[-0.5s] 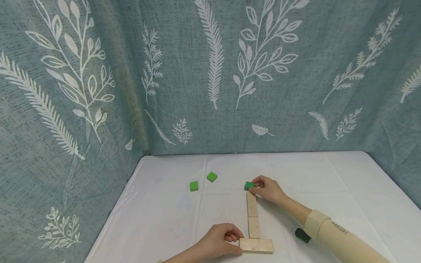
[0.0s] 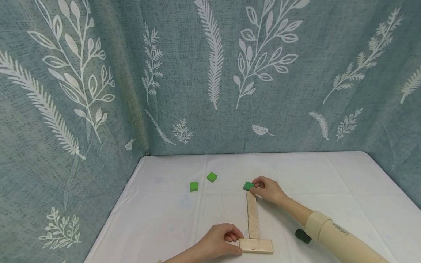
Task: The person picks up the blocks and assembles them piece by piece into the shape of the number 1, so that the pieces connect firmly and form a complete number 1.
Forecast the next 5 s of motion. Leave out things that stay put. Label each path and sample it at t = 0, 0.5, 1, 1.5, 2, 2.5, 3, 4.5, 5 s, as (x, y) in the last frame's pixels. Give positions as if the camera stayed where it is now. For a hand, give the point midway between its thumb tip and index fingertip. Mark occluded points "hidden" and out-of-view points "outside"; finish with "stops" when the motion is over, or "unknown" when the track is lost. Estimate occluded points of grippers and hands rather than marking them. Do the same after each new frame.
left hand: (233, 241) (233, 241) (233, 241) (233, 240) (232, 233) (220, 212) (204, 192) (188, 182) (188, 182)

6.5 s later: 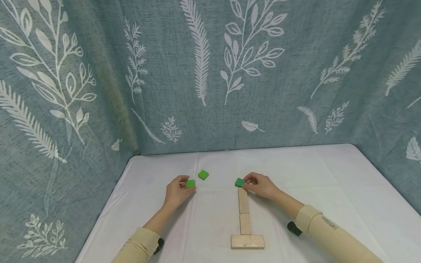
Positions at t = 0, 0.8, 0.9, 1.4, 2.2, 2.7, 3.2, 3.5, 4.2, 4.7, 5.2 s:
light green square block: (191, 184) (203, 186) (206, 186) (217, 186) (228, 186) stops
left hand: (185, 181) (198, 183) (200, 183) (211, 183) (222, 184) (224, 184) (225, 184) (225, 184) (225, 183) (222, 181) (216, 177)

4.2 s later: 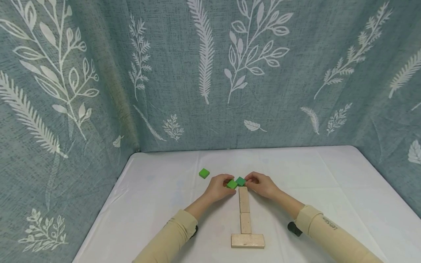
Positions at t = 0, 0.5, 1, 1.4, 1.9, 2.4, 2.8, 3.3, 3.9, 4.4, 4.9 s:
left hand: (226, 182) (223, 180) (217, 176) (211, 174) (203, 172) (198, 170) (196, 170) (196, 171) (196, 172) stops

